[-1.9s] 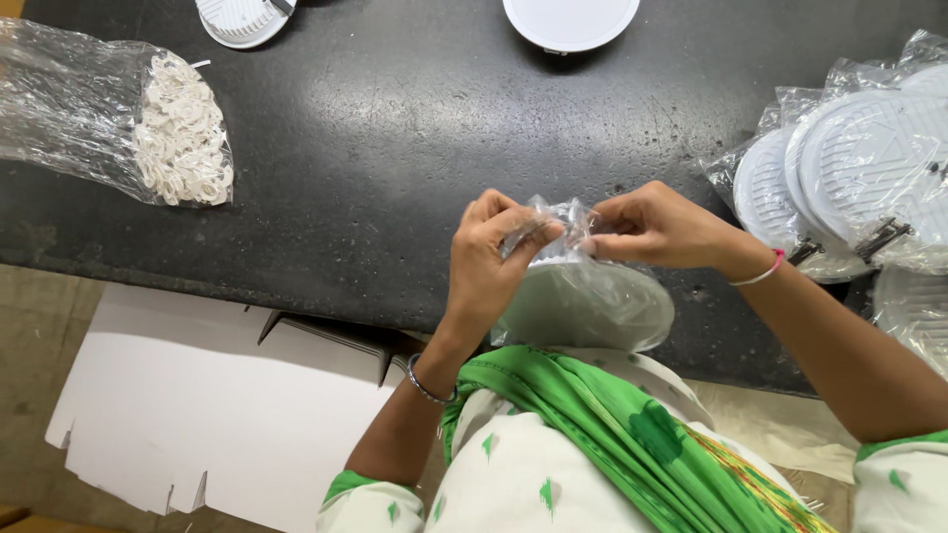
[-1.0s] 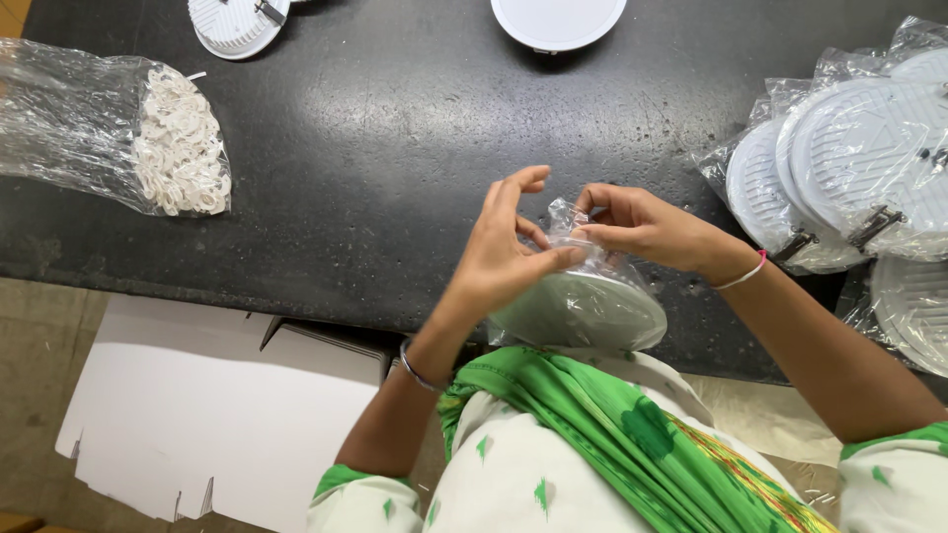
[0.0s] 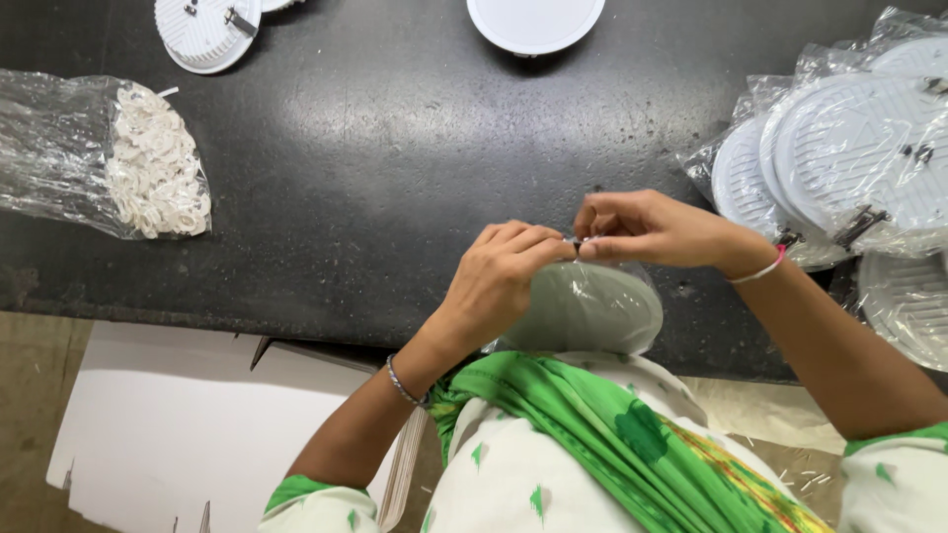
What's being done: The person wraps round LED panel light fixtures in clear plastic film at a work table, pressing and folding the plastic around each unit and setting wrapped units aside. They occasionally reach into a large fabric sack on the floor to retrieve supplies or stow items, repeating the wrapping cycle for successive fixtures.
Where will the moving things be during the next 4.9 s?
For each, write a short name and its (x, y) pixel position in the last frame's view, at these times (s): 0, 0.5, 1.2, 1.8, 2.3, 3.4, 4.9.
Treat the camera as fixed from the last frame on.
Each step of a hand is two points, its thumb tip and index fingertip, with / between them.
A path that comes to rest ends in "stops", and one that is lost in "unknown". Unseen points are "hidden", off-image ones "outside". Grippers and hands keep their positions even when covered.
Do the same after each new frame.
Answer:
round LED panel light in clear plastic wrap: (581, 306) (580, 298) outside outside outside stops
round white LED panel light: (535, 15) (535, 15) (528, 23) (537, 204) (571, 209) stops
large white fabric sack: (767, 417) (767, 417) (767, 417) (767, 417) (902, 411) (792, 479) (729, 365)
left hand: (538, 262)/(569, 249) (516, 209)/(552, 206) (488, 44)/(479, 21) (492, 239)/(458, 201) (729, 355)/(746, 324) (769, 436)/(824, 419) (941, 455)/outside
right hand: (588, 252)/(583, 243) (590, 272)/(594, 250) outside outside outside (782, 505)/(770, 494) outside

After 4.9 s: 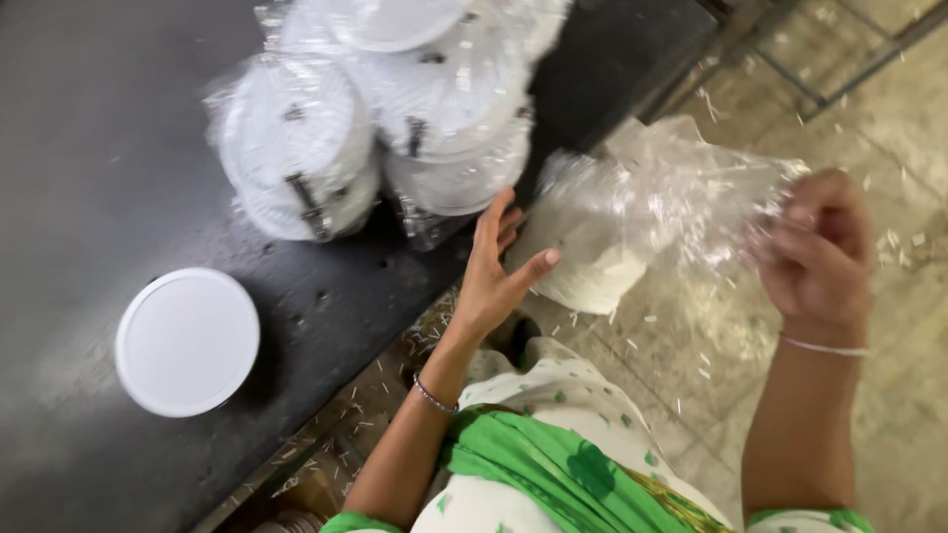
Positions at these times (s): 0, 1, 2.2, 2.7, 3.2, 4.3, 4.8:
clear plastic bag: (681, 207) outside outside outside outside outside outside
left hand: (551, 257)/(509, 192) outside (8, 408)/(13, 401) outside outside/(31, 528) (99, 434)/(44, 441) (220, 432)/(110, 431)
right hand: (774, 233)/(800, 230) (102, 260)/(113, 253) (143, 374)/(98, 397) (33, 429)/outside (102, 461)/(60, 465) (206, 463)/(153, 417) (256, 390)/(212, 353)

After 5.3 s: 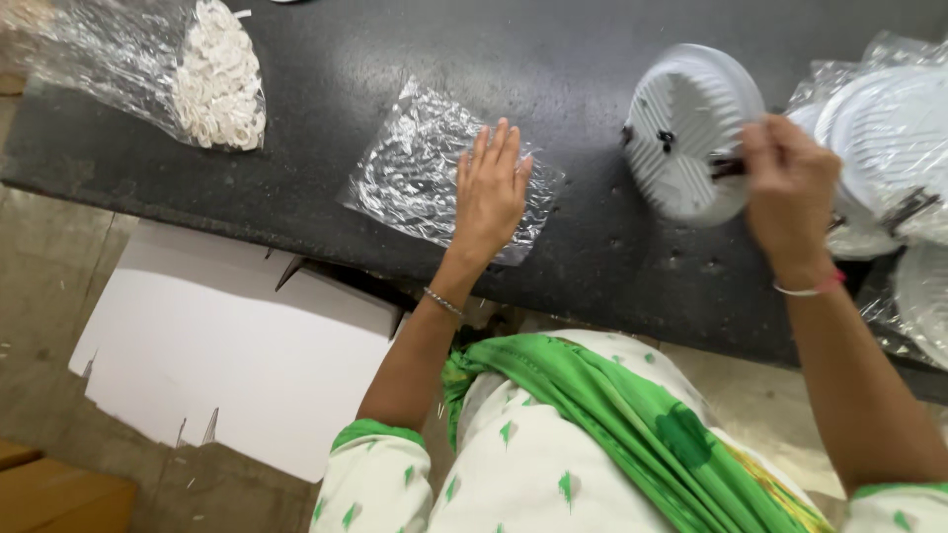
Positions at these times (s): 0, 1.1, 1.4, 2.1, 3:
round white LED panel light: (693, 135) (599, 231) (626, 211) (609, 203) (551, 127)
clear plastic bag: (444, 170) (570, 84) (570, 84) (570, 84) (556, 103)
left hand: (529, 159)/(513, 127) (633, 182)/(624, 145) (624, 173)/(623, 138) (667, 194)/(673, 156) (580, 194)/(608, 140)
right hand: (751, 134)/(737, 150) (678, 243)/(661, 236) (696, 236)/(679, 229) (679, 226)/(663, 215) (612, 148)/(610, 132)

